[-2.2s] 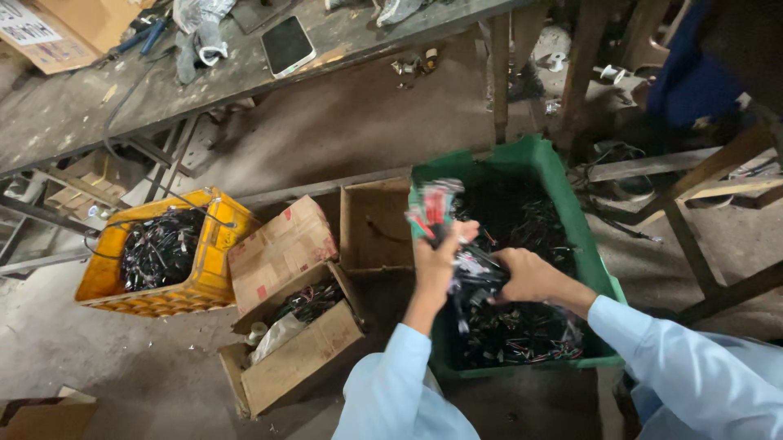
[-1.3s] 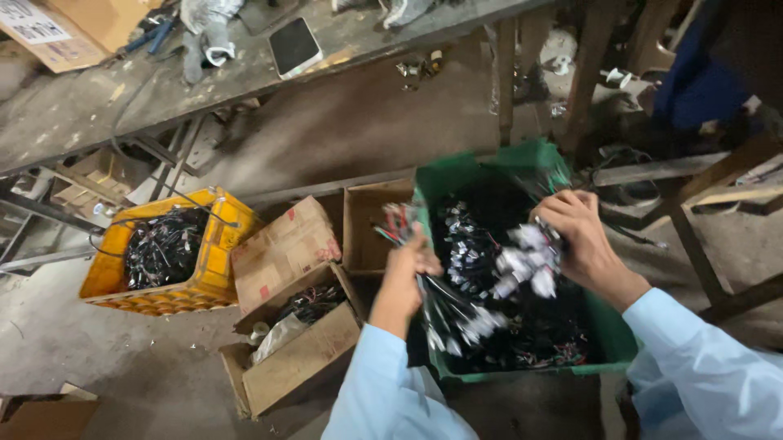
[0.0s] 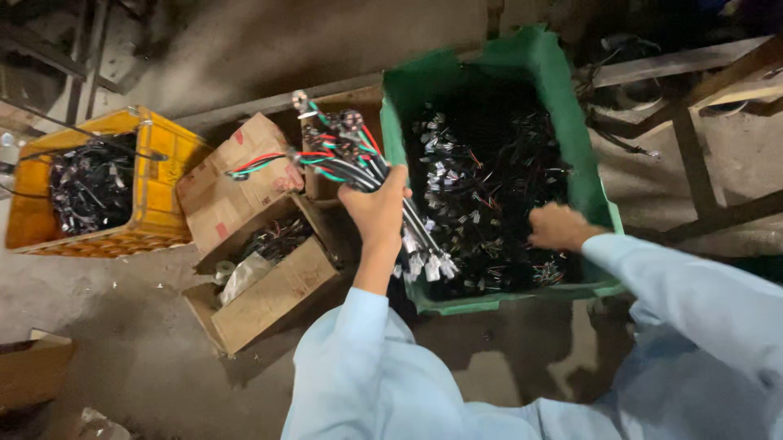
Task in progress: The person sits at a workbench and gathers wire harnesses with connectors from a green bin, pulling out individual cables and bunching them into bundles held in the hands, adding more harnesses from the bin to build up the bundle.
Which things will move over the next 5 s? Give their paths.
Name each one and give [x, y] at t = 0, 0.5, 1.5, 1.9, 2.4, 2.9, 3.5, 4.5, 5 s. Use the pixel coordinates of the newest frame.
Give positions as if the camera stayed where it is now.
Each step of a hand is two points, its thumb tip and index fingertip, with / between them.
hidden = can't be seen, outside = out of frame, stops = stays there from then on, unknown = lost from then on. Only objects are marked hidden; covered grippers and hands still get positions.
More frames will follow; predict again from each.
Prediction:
bundle of black wire harnesses: [382, 196] [358, 225] [329, 247] [327, 254] [323, 271] [309, 281] [310, 286] [383, 223] [425, 193]
thick bunch of wire harnesses: hidden hidden hidden hidden hidden [487, 83] [500, 119] [527, 60] [644, 26]
left hand: [402, 166]/[392, 170] [386, 202]/[369, 202] [365, 230]/[341, 226] [367, 242]/[348, 240] [370, 263]/[347, 254] [380, 278]/[360, 273] [392, 279]/[374, 278] [400, 198]/[392, 203] [442, 167]/[435, 170]
right hand: [528, 238]/[534, 224] [500, 190]/[504, 194] [480, 188]/[469, 154] [477, 121]/[481, 121] [469, 130]/[468, 106] [476, 97]/[493, 87] [494, 145]/[498, 127] [502, 78]/[499, 52] [589, 29]/[608, 25]

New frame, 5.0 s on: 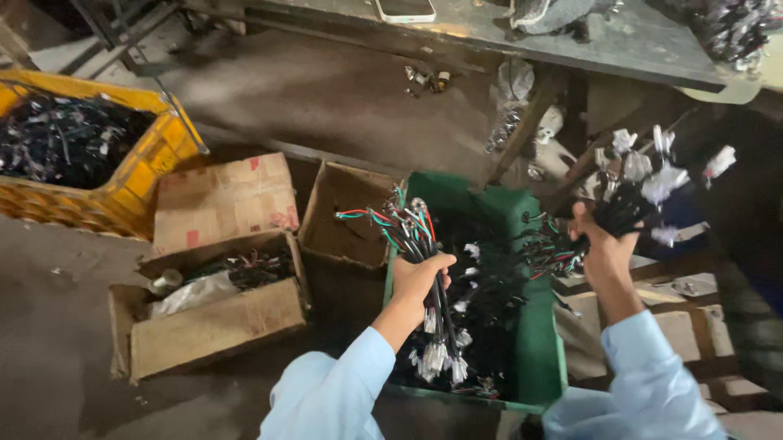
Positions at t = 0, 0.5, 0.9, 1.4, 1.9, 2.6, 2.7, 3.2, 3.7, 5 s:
bundle of black wire harnesses: [428, 275] [509, 354] [516, 309] [487, 277] [463, 248] [484, 288] [479, 286] [436, 271] [438, 282] [459, 284]
thick bunch of wire harnesses: [609, 220] [699, 244] [692, 252] [674, 273] [667, 269] [526, 280] [524, 278] [581, 266] [512, 290] [520, 295]
left hand: [451, 260]/[443, 260] [528, 325]/[533, 330] [513, 270]/[520, 272] [473, 230]/[484, 235] [486, 226]/[485, 221] [504, 281]/[502, 272] [496, 276]/[498, 270] [469, 250]/[459, 250] [468, 265]/[457, 268] [485, 281]/[484, 283]
right hand: [575, 208]/[587, 210] [656, 220]/[717, 196] [719, 224]/[726, 231] [740, 233]/[733, 264] [660, 231]/[664, 246] [503, 283]/[507, 260] [503, 286]/[502, 260] [549, 271]/[557, 253] [495, 289]/[498, 274] [503, 275]/[496, 276]

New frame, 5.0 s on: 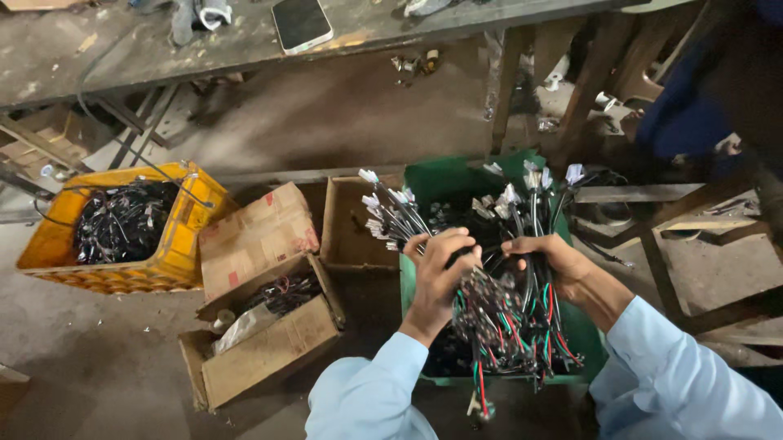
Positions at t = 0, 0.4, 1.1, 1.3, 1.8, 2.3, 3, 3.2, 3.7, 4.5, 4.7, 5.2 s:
bundle of black wire harnesses: [450, 271] [450, 274] [472, 300] [467, 308] [483, 341] [492, 295] [495, 272] [494, 283] [486, 282] [462, 287] [448, 287] [354, 300]
thick bunch of wire harnesses: [536, 263] [547, 249] [565, 256] [520, 301] [521, 328] hidden hidden hidden hidden hidden hidden hidden
single black wire harness: hidden hidden hidden hidden hidden hidden hidden hidden [546, 233] [550, 256] [523, 260] hidden
left hand: [476, 262]/[474, 264] [471, 249]/[464, 250] [487, 250]/[498, 268] [484, 254]/[501, 261] [489, 301]/[502, 307] [481, 258]/[496, 264] [522, 277]/[517, 267] [500, 251]/[510, 256] [479, 262]/[502, 248] [448, 268]/[483, 250] [431, 270]/[465, 248] [335, 301]/[365, 265]
right hand: [513, 247]/[507, 248] [516, 251]/[520, 235] [543, 277]/[537, 254] [517, 346]/[496, 336] [515, 397]/[496, 377] [528, 297]/[535, 257] [488, 303]/[502, 251] [504, 279]/[510, 250] [543, 245]/[539, 241] [538, 245]/[537, 250] [526, 260]/[525, 262] [512, 319]/[516, 307]

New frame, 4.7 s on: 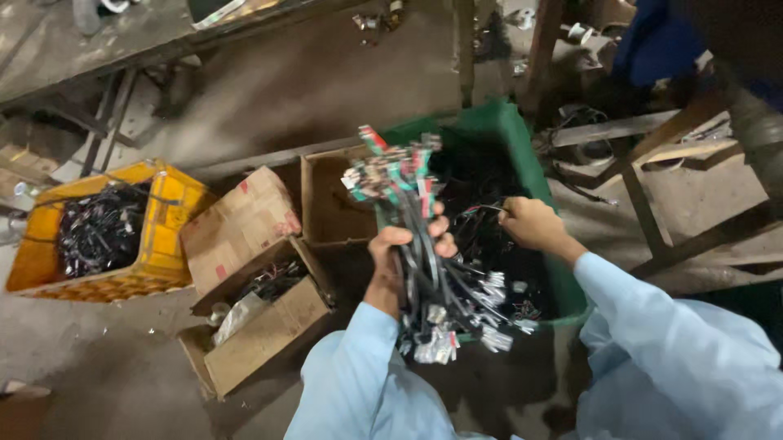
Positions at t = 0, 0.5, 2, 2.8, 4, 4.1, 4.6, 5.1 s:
bundle of black wire harnesses: [422, 251] [326, 277] [436, 267] [478, 263] [494, 260] [494, 264] [472, 265] [469, 259]
small bunch of wire harnesses: hidden hidden [560, 212] [516, 225] [539, 197] [532, 203] [549, 214] [518, 236]
left hand: [402, 237]/[435, 209] [306, 281]/[333, 241] [442, 256]/[457, 247] [497, 250]/[499, 230] [486, 257]/[505, 254] [489, 260]/[511, 257] [467, 268]/[502, 250] [483, 257]/[469, 243]
right hand: [506, 212]/[507, 215] [502, 272]/[505, 260] [561, 234]/[541, 235] [506, 235]/[507, 227] [521, 184]/[521, 195] [510, 199]/[512, 202] [527, 212]/[530, 229] [498, 242]/[506, 234]

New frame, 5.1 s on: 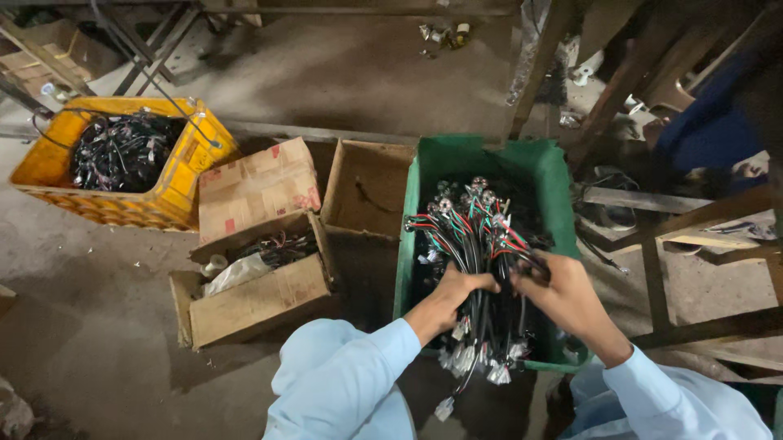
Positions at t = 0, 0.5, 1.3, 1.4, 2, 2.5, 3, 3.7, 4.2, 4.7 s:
bundle of black wire harnesses: [481, 284] [497, 284] [488, 270] [484, 268] [491, 280] [491, 272] [489, 271] [488, 273] [494, 279] [486, 271]
small bunch of wire harnesses: [538, 274] [567, 269] [585, 262] [605, 261] [589, 266] [563, 285] [589, 259] [583, 267] [582, 272] [561, 272]
left hand: [496, 284]/[484, 268] [507, 302]/[510, 285] [500, 272]/[514, 256] [491, 268]/[508, 249] [498, 287]/[506, 266] [507, 273]/[491, 252] [504, 276]/[487, 253] [506, 279]/[500, 269] [504, 279]/[512, 268] [480, 277]/[520, 258]
right hand: [518, 274]/[526, 269] [560, 243]/[538, 250] [574, 260]/[576, 273] [583, 261]/[591, 274] [565, 269]/[553, 282] [541, 279]/[546, 252] [572, 240]/[575, 232] [566, 251]/[550, 261] [570, 271]/[561, 262] [525, 271]/[529, 267]

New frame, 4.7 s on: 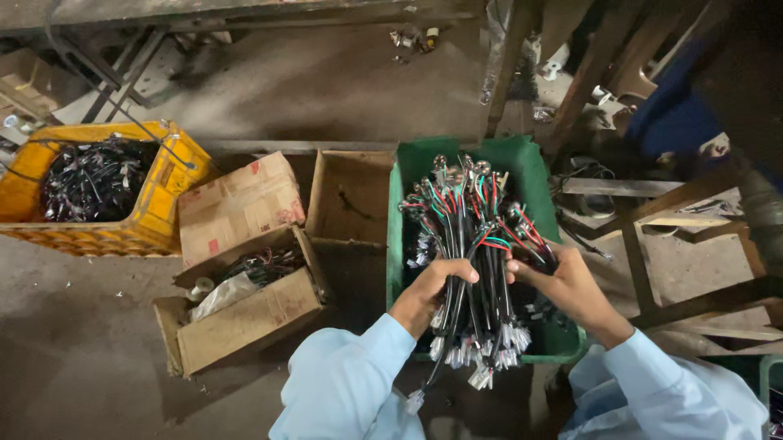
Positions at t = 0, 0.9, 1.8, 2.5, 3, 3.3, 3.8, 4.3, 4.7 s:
bundle of black wire harnesses: [475, 269] [487, 273] [491, 287] [466, 268] [482, 275] [474, 274] [449, 265] [461, 275] [458, 279]
small bunch of wire harnesses: [547, 264] [577, 260] [634, 243] [578, 257] [553, 255] [548, 247] [572, 257] [575, 251] [568, 261]
left hand: [470, 276]/[506, 254] [472, 260]/[475, 266] [471, 264]/[514, 264] [446, 257]/[492, 243] [476, 253]/[495, 259] [476, 259]/[502, 263] [446, 246]/[466, 225] [462, 264]/[486, 239] [459, 272]/[488, 246]
right hand: [512, 266]/[516, 262] [540, 250]/[556, 248] [602, 222]/[602, 229] [562, 231]/[552, 238] [512, 248]/[522, 248] [527, 241]/[536, 232] [546, 240]/[543, 254] [548, 240]/[547, 240] [560, 231]/[537, 225]

